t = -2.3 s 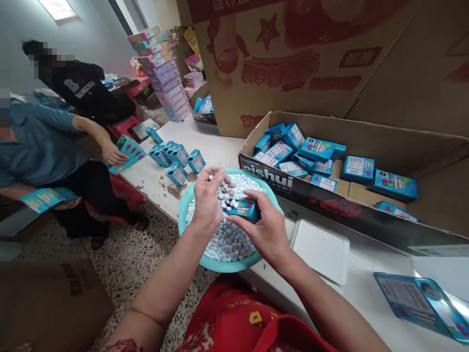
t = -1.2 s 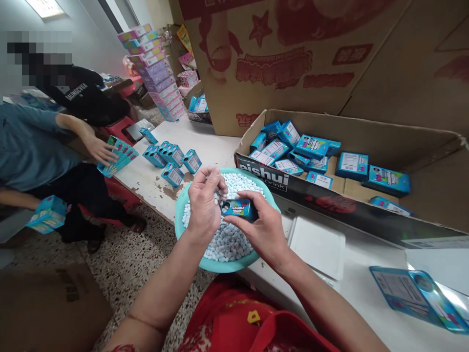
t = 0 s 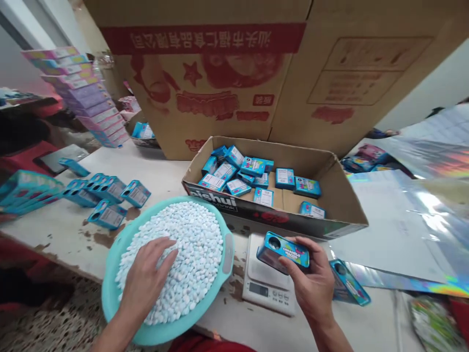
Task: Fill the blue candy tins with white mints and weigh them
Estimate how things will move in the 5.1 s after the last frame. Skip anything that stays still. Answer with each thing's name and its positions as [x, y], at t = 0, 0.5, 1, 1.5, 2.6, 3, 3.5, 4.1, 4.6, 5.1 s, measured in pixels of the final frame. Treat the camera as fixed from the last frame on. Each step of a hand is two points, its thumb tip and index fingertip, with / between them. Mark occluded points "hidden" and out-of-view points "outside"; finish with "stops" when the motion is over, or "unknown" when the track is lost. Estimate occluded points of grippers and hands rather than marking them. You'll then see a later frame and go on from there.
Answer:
blue candy tin: [283, 254] [282, 254] [282, 254] [282, 254] [282, 251] [214, 272] [215, 265] [283, 258] stops
handful of white mints: hidden hidden hidden hidden [157, 261] [174, 267] hidden hidden hidden hidden
left hand: [177, 251]/[177, 243] [188, 256]/[184, 242] [194, 254]/[186, 243] [195, 255]/[188, 248] [158, 233]/[162, 245] [161, 220]/[174, 245] [165, 215]/[174, 236] [190, 271]/[191, 262] [183, 267]/[187, 262] [194, 265]/[194, 255]
right hand: [280, 252]/[293, 240] [292, 272]/[309, 256] [295, 316]/[296, 306] [293, 312]/[292, 316] [275, 258]/[284, 247] [207, 285]/[213, 267] [214, 282]/[221, 263] [286, 268]/[296, 252] [311, 324]/[309, 309] [306, 324]/[304, 309]

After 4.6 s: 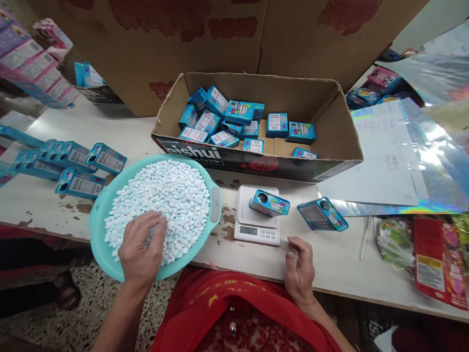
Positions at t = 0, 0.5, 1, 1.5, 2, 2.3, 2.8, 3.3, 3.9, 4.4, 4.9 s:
blue candy tin: [269, 203] [269, 203] [269, 203] [269, 203] [269, 203] [269, 203] [269, 203] [269, 203] [278, 207] [63, 144] [91, 182]
left hand: [165, 225]/[167, 219] [177, 221]/[177, 212] [178, 221]/[180, 220] [179, 222]/[180, 221] [173, 220]/[174, 218] [173, 226]/[173, 228] [146, 201]/[149, 203] [262, 198]/[266, 204] [270, 211]/[276, 199] [70, 149]/[44, 137] [170, 168]/[166, 163]
right hand: [291, 251]/[290, 240] [287, 251]/[286, 241] [285, 249]/[284, 242] [284, 248]/[284, 243] [284, 248]/[284, 242] [282, 247]/[282, 243] [284, 247]/[283, 243] [284, 247]/[284, 244] [279, 254]/[279, 245] unknown

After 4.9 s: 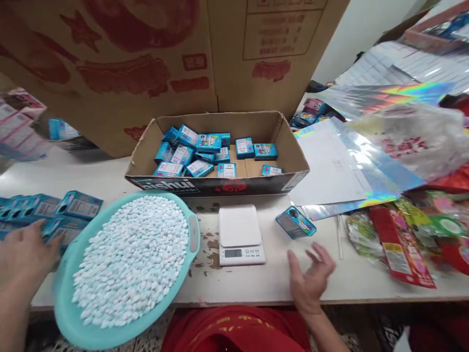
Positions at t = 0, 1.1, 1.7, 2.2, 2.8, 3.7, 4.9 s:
blue candy tin: [295, 223] [244, 221] [244, 220] [244, 220] [163, 246] [154, 247] [243, 223]
handful of white mints: hidden hidden [94, 251] [98, 255] [76, 264] [93, 256] hidden
left hand: [146, 207]/[143, 203] [148, 241]/[144, 237] [74, 229]/[85, 236] [85, 233]/[96, 239] [45, 227]/[77, 247] [61, 219]/[86, 239] unknown
right hand: [291, 250]/[315, 244] [244, 229]/[250, 214] [275, 227]/[275, 219] [260, 230]/[269, 213] [156, 265]/[159, 244] [139, 267]/[145, 244] [254, 160]/[252, 152]

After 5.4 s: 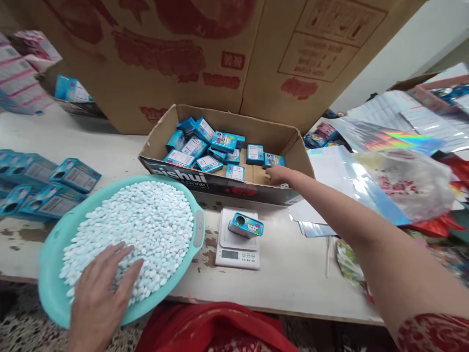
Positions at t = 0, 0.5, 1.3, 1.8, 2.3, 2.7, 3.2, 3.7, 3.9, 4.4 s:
blue candy tin: [245, 226] [245, 226] [245, 226] [245, 226] [245, 227] [178, 242] [174, 241] [245, 228] stops
blue candy tin: [275, 186] [273, 186] [288, 241] stops
left hand: [137, 268]/[136, 253] [129, 269]/[130, 256] [147, 261]/[140, 244] [140, 249]/[141, 243] [101, 224]/[105, 237] [92, 197]/[117, 228] [115, 196]/[132, 225] [150, 218]/[148, 210] [159, 221]/[158, 215] [162, 251]/[162, 243]
right hand: [263, 183]/[263, 176] [269, 158]/[278, 160] [280, 245]/[291, 239] [281, 250]/[304, 242] [243, 234]/[254, 222] [168, 262]/[178, 240] [159, 258]/[170, 237] [245, 235]/[252, 223] [247, 234]/[253, 223] [281, 246]/[293, 238]

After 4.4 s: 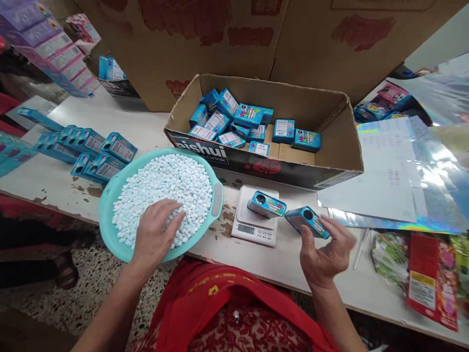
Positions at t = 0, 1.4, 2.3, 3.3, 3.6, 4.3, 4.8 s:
blue candy tin: [266, 204] [266, 204] [266, 204] [266, 204] [266, 204] [266, 204] [256, 201]
blue candy tin: [306, 222] [308, 229] [307, 236] [310, 236] [309, 235] [309, 235] [309, 239]
left hand: [183, 212]/[183, 206] [174, 212]/[174, 213] [174, 189]/[174, 191] [255, 184]/[261, 186] [228, 191]/[227, 194] [248, 193]/[250, 184] [254, 198]/[254, 181]
right hand: [303, 225]/[320, 219] [302, 229]/[324, 226] [299, 236]/[324, 235] [302, 235]/[328, 235] [302, 236]/[326, 235] [301, 236]/[325, 236] [298, 235]/[324, 234]

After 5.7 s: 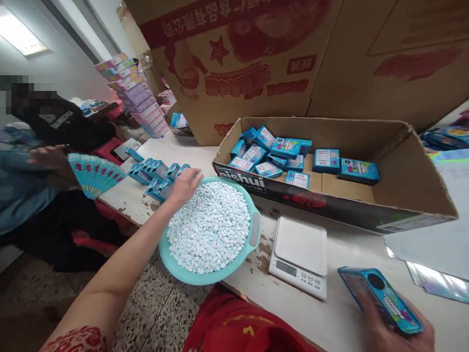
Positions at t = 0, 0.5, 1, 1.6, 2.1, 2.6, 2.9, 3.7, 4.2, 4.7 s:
blue candy tin: [380, 298] [315, 258] [230, 229] [216, 218] [215, 219] [216, 217] [215, 215] [244, 216] [232, 221] [213, 219]
handful of white mints: hidden hidden [193, 215] [192, 208] [194, 209] [195, 206] [197, 211] hidden hidden [187, 206]
left hand: [201, 175]/[201, 170] [228, 207]/[225, 206] [196, 193]/[197, 200] [190, 180]/[188, 188] [195, 179]/[195, 188] [195, 176]/[199, 187] [195, 177]/[199, 185] [227, 223]/[224, 216] [207, 198]/[205, 207] [184, 180]/[187, 190]
right hand: [361, 284]/[397, 289] [308, 261]/[318, 246] [221, 233]/[231, 221] [205, 227]/[212, 215] [207, 225]/[213, 214] [206, 224]/[212, 213] [206, 220]/[212, 211] [235, 222]/[244, 206] [226, 224]/[234, 211] [203, 227]/[208, 215]

